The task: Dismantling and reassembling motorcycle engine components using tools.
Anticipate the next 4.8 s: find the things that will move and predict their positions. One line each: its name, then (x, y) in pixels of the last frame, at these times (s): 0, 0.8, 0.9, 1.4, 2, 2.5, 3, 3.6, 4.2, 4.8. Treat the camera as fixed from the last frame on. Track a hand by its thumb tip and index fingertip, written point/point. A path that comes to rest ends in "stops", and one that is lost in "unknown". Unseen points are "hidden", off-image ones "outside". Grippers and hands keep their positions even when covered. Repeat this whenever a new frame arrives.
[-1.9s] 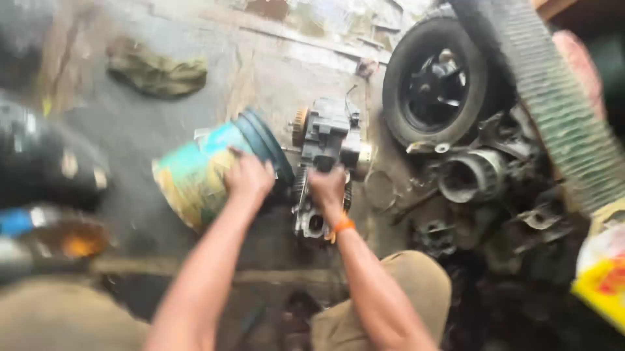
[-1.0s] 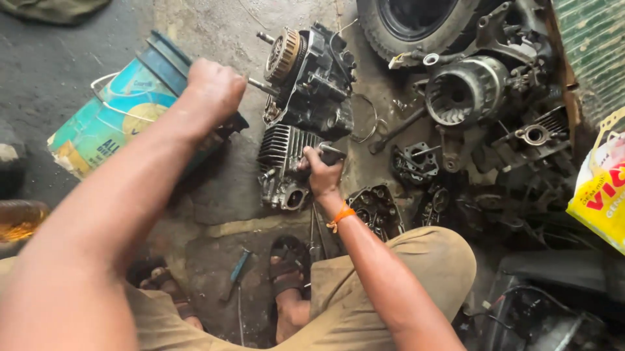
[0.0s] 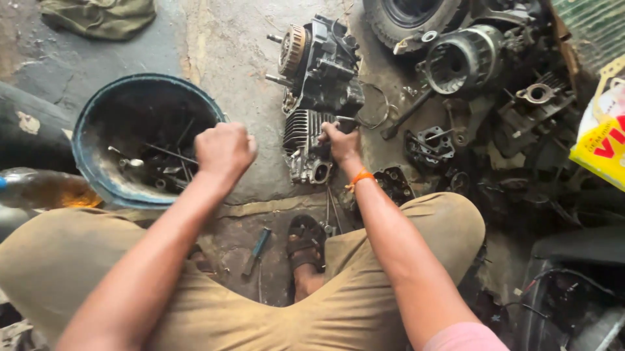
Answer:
teal plastic bucket: (149, 142) (136, 158) stops
motorcycle engine: (317, 96) (319, 103) (317, 102) (316, 105) (319, 121) (313, 132) (310, 132) (310, 156) (357, 172) (155, 162)
left hand: (248, 136)/(233, 141) (257, 137)/(251, 139) (248, 144)/(243, 145) (255, 119)/(253, 136) (266, 167)/(264, 181) (265, 191)/(275, 192) (240, 178)/(243, 172) (248, 161)/(252, 153) (261, 164)/(285, 182) (76, 235)/(79, 237)
right hand: (325, 123)/(327, 131) (380, 119)/(392, 115) (382, 115)/(391, 108) (394, 93)/(398, 102) (382, 94)/(394, 88) (352, 81)/(369, 74) (347, 69)/(365, 76) (359, 108)/(370, 108) (464, 97)/(478, 100) (219, 26)/(232, 34)

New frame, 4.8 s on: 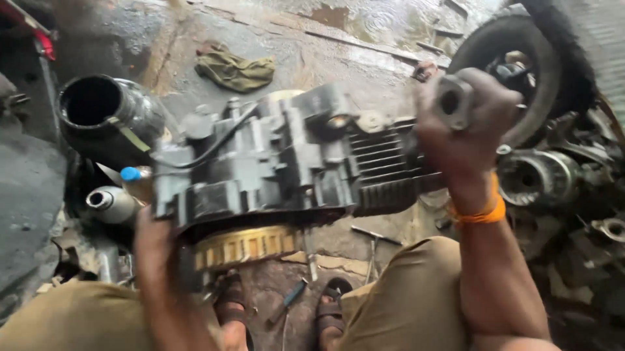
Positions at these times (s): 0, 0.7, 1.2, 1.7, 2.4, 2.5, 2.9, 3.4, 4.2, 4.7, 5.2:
motorcycle engine: (293, 166) (244, 157) (228, 149) (241, 162) (244, 190) (275, 184) (285, 199) (297, 216) (242, 208) stops
round metal rotor: hidden hidden hidden hidden hidden hidden outside outside (297, 240) (230, 200) (186, 236)
left hand: (180, 199)/(177, 201) (134, 178)/(130, 196) (126, 184)/(131, 183) (124, 171)/(148, 195) unknown
right hand: (434, 94)/(442, 102) (321, 60)/(342, 31) (299, 52)/(305, 42) (325, 90)/(340, 100) (407, 128)/(414, 123) (486, 189)/(490, 188) (469, 348)/(474, 350) outside (310, 267)/(352, 149) (281, 243)/(216, 141) (268, 254)/(217, 132)

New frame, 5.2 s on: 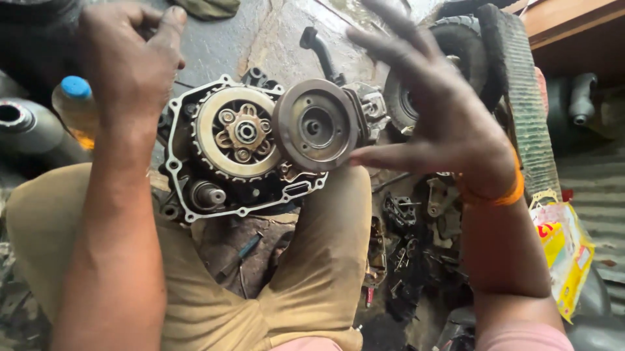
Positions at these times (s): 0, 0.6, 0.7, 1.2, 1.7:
round metal rotor: (314, 126) (327, 117) (329, 117) (315, 116) (299, 121)
left hand: (179, 9)/(180, 23) (199, 36)/(185, 43) (204, 40)/(188, 46) (210, 55)/(196, 57) (236, 77)/(213, 62)
right hand: (351, 165)/(350, 32) (331, 165)/(322, 58) (336, 163)/(315, 61) (320, 167)/(311, 58) (311, 162)/(282, 60)

